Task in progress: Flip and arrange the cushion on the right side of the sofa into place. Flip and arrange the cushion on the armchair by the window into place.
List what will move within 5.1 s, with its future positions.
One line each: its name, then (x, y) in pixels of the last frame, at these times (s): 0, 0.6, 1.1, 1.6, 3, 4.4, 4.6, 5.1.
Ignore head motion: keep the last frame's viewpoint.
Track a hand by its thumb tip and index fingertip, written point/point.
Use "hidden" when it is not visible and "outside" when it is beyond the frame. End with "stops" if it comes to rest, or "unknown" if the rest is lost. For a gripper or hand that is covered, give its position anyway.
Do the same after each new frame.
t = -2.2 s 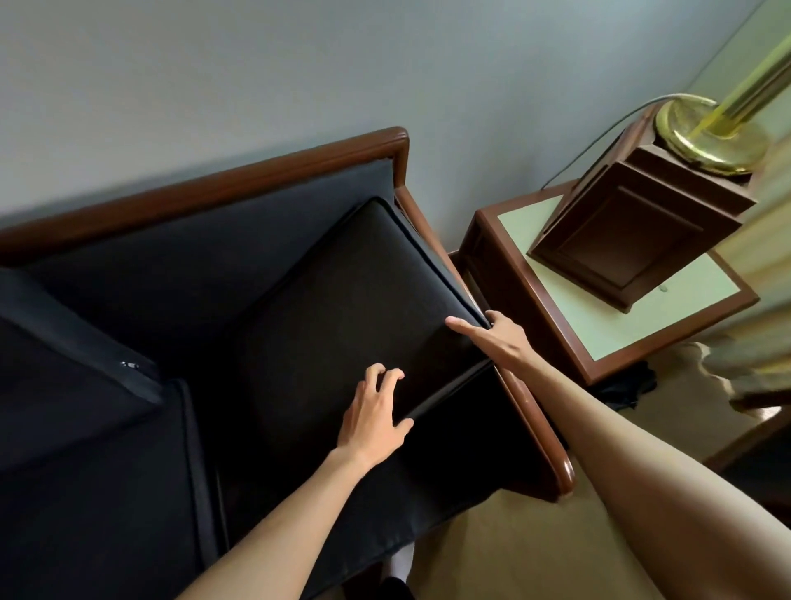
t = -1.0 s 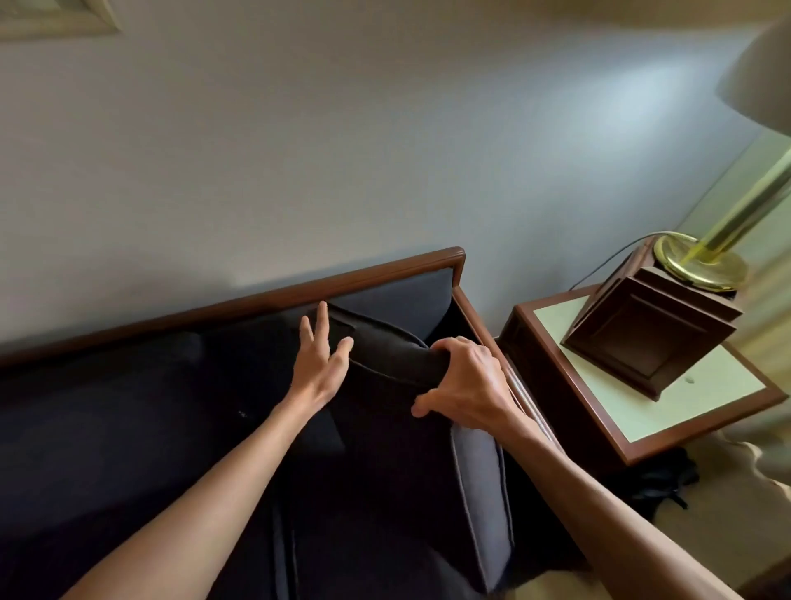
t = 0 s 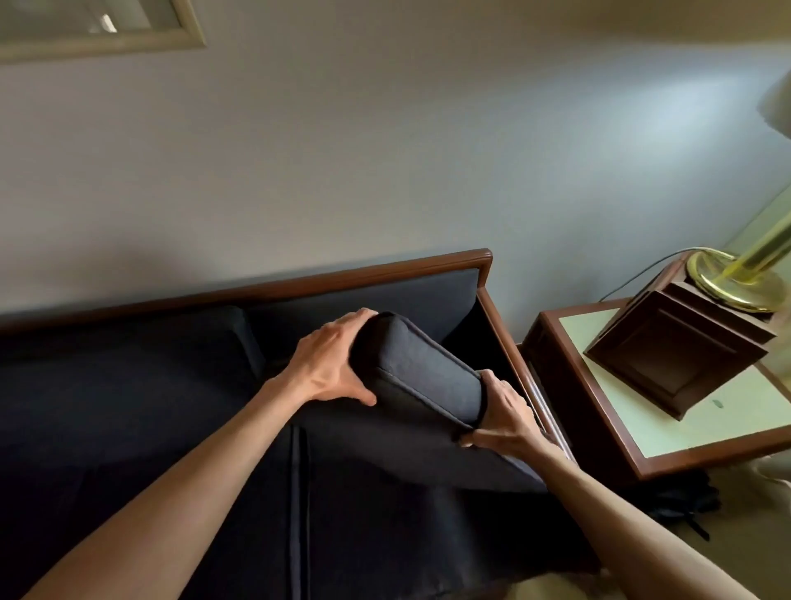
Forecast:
dark sofa back cushion: (402, 414) (378, 453) (377, 427) (387, 362) (388, 335) hidden hidden hidden
left hand: (381, 404)/(375, 310) (283, 488)/(288, 425) (317, 457)/(303, 395) (332, 393)/(324, 350) (340, 335)/(338, 299) unknown
right hand: (459, 444)/(470, 382) (391, 475)/(380, 404) (429, 437)/(419, 381) (440, 369)/(425, 325) (434, 317)/(435, 286) unknown

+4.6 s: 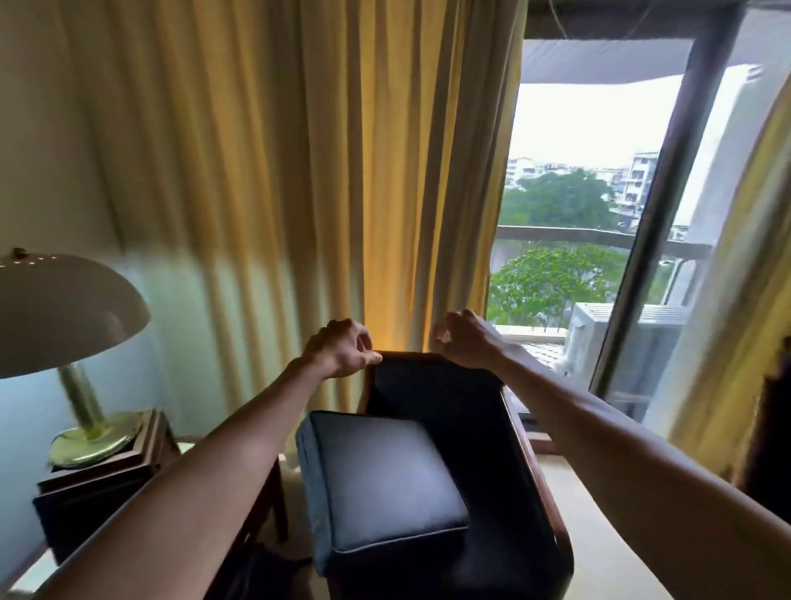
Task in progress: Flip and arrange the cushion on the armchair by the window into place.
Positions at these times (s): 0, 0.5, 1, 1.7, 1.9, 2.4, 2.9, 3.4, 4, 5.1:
dark leather-sided cushion: (381, 482) (381, 482) (381, 482) (389, 456) (400, 432) (424, 405) (437, 400) (447, 401) (453, 424) (444, 400)
left hand: (384, 358)/(370, 353) (399, 383)/(390, 381) (365, 475)/(327, 455) (393, 442)/(355, 456) (420, 417)/(379, 432) (457, 384)/(416, 400) (444, 410)/(471, 376) (450, 375)/(453, 355) (405, 393)/(424, 367) (391, 396)/(399, 382)
right hand: (432, 342)/(431, 346) (447, 383)/(445, 385) (414, 506)/(417, 495) (427, 475)/(421, 467) (452, 443)/(440, 444) (449, 425)/(462, 397) (462, 414)/(478, 389) (468, 403)/(479, 391) (441, 403)/(451, 387) (466, 399)/(464, 380)

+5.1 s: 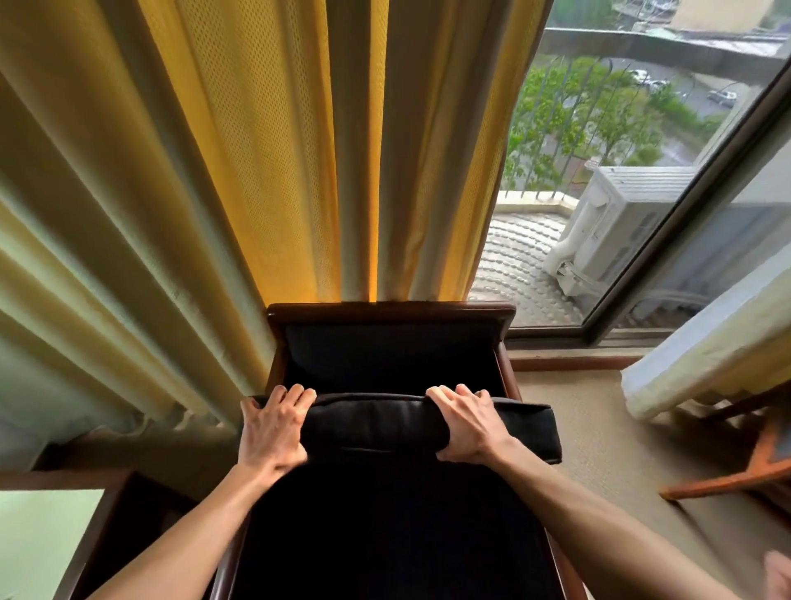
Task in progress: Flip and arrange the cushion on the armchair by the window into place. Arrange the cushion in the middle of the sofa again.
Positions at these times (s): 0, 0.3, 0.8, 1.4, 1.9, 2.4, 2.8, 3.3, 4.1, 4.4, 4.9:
dark leather-sided cushion: (395, 429) (395, 422) (395, 390) (394, 364) (394, 355) (394, 357) (377, 369) (377, 369) hidden hidden hidden
left hand: (282, 462)/(302, 415) (298, 454)/(314, 407) (316, 411)/(322, 353) (315, 382)/(324, 337) (325, 385)/(331, 321) (326, 377)/(331, 325) (338, 333)/(329, 315) outside unknown
right hand: (437, 455)/(433, 401) (434, 442)/(426, 394) (472, 423)/(472, 353) (470, 388)/(467, 336) (466, 372)/(463, 317) (467, 376)/(466, 318) (433, 324)/(425, 315) (10, 266)/outside unknown

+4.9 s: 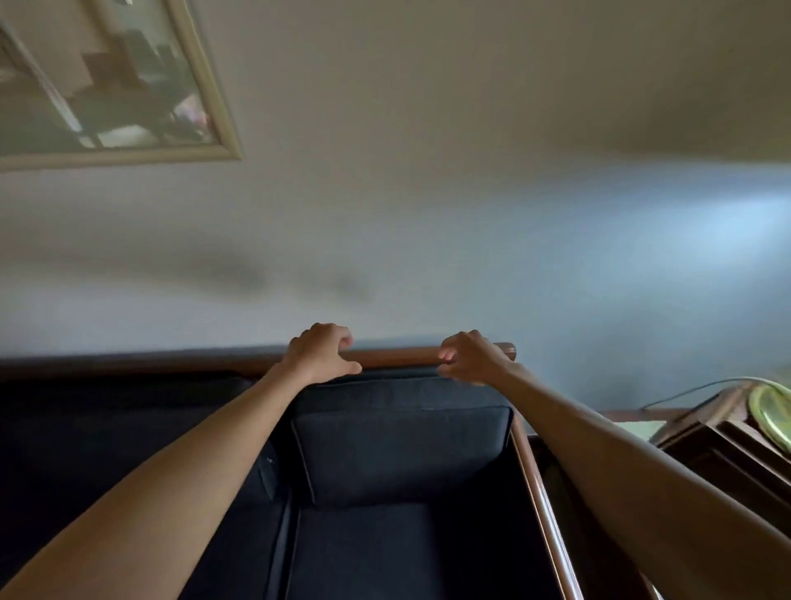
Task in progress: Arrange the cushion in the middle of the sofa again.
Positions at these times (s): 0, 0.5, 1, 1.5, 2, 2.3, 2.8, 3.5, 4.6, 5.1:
dark sofa back cushion: (124, 439) (124, 439) (124, 439) (124, 439) (124, 439) (124, 439) (124, 439) (124, 439) (156, 447) (161, 443)
left hand: (362, 368)/(352, 346) (352, 433)/(351, 375) (342, 445)/(346, 392) (332, 438)/(339, 384) (333, 435)/(339, 380) (334, 436)/(335, 379) (319, 389)/(310, 371) (78, 413)/(86, 374) (96, 444)/(118, 393) (102, 438)/(123, 386)
right hand: (444, 373)/(439, 363) (442, 433)/(442, 370) (452, 445)/(448, 389) (444, 434)/(437, 381) (445, 430)/(435, 377) (442, 431)/(433, 374) (360, 387)/(356, 371) (155, 404)/(169, 375) (196, 450)/(206, 394) (208, 438)/(216, 382)

